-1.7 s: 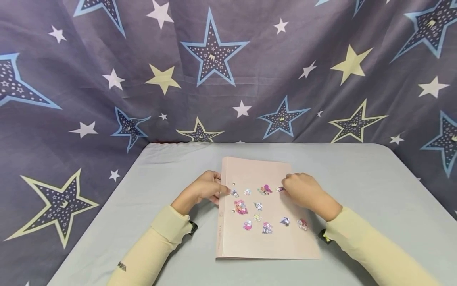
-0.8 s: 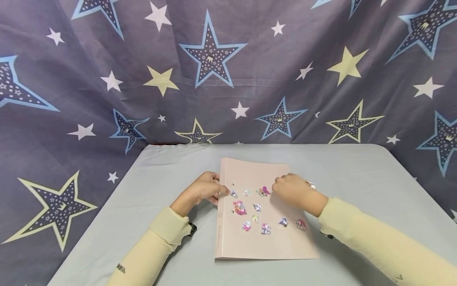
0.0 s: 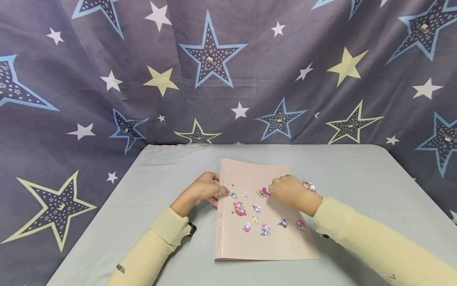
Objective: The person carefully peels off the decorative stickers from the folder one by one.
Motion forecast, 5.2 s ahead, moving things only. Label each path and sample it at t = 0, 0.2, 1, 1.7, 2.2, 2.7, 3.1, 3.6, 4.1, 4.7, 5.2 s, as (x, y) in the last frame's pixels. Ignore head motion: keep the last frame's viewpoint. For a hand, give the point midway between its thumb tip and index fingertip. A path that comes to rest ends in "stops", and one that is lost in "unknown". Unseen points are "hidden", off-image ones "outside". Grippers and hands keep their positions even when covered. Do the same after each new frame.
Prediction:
right hand: (272, 192) (273, 191) (268, 193) (268, 190) (267, 191) (270, 190) (272, 190) (273, 189) (279, 184) (297, 179) (301, 182)

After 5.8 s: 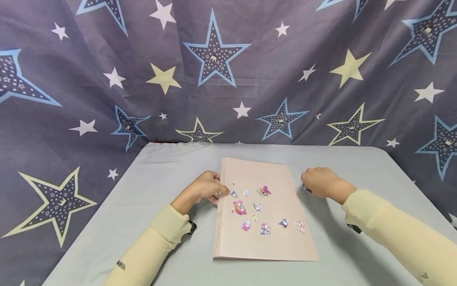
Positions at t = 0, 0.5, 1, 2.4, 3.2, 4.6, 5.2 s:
red and white cartoon sticker: (301, 226) (301, 226) (301, 226) (298, 226) (296, 222) (295, 213) (298, 195)
right hand: (303, 183) (298, 196) (294, 214) (294, 226) (295, 223) (294, 212) (295, 194)

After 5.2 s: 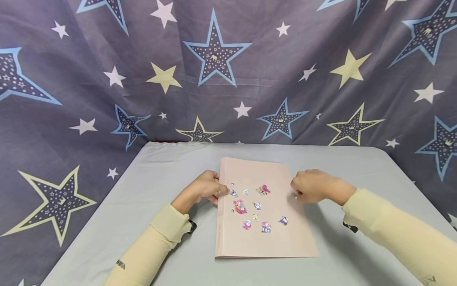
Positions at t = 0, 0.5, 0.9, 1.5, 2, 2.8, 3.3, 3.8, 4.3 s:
red and white cartoon sticker: (298, 195) (305, 182) (306, 182) (305, 186) hidden hidden hidden (308, 185) (308, 185)
right hand: (295, 194) (301, 178) (300, 176) (300, 181) (299, 185) (293, 193) (286, 207) (282, 221) (281, 222)

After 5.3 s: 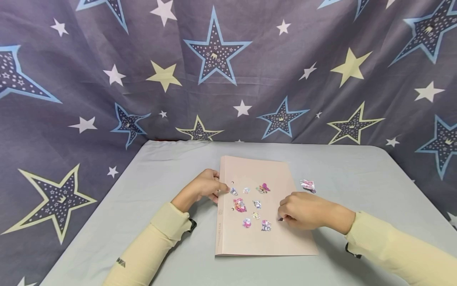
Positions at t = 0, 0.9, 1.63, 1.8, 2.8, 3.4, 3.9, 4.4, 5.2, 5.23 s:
dark purple cartoon sticker: (281, 219) (281, 217) (280, 215) (280, 213) hidden (305, 178) (304, 184) (304, 185) hidden hidden
right hand: (282, 217) (281, 215) (282, 214) (283, 212) (298, 177) (305, 178) (304, 184) (304, 186) (294, 182) (293, 182)

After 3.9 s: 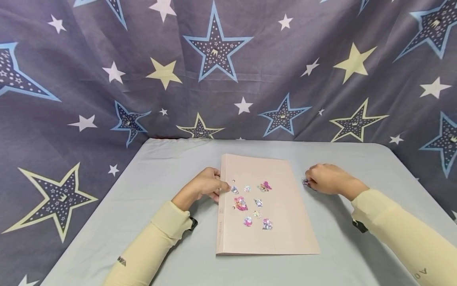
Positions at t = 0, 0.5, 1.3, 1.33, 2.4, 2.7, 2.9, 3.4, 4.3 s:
right hand: (306, 182) (306, 184) (296, 180) (295, 180) (268, 185) (262, 189) (261, 189) stops

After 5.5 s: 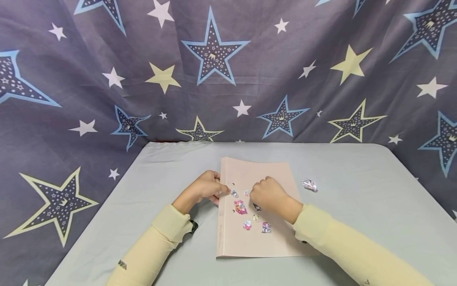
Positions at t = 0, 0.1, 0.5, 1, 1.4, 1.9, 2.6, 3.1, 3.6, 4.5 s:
magenta and green cartoon sticker: hidden hidden hidden hidden (258, 188) (259, 187) (263, 185) (266, 182) (276, 177) (303, 176)
right hand: (254, 196) (254, 195) (255, 193) (255, 189) (257, 186) (257, 186) (259, 185) (261, 182) (271, 177) (296, 173)

